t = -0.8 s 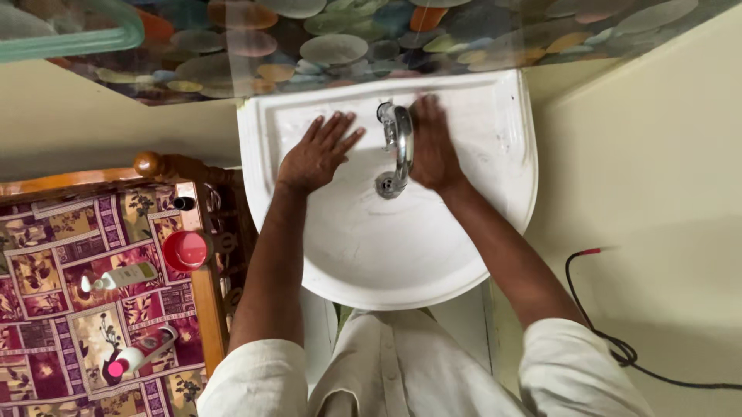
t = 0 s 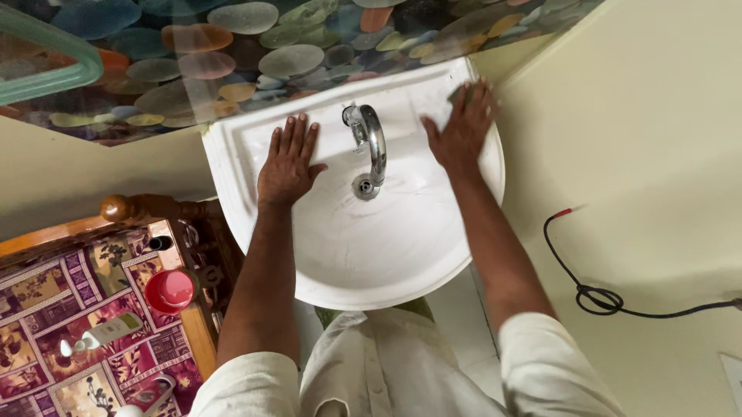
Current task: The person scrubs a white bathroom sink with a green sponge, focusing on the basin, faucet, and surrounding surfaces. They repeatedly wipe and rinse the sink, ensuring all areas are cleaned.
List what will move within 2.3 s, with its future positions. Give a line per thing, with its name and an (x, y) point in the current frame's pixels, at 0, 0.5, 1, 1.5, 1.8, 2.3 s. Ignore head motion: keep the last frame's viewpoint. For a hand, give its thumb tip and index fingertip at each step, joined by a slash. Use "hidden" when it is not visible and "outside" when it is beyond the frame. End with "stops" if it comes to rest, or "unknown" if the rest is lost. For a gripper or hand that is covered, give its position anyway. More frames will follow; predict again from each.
green sponge: (459, 98) (424, 97) (390, 95) (405, 96) (380, 101) (334, 99)
right hand: (417, 116)/(464, 82) (412, 155)/(439, 113) (378, 118)/(393, 84) (382, 100)/(423, 74) (390, 113)/(388, 89) (352, 99)/(345, 95)

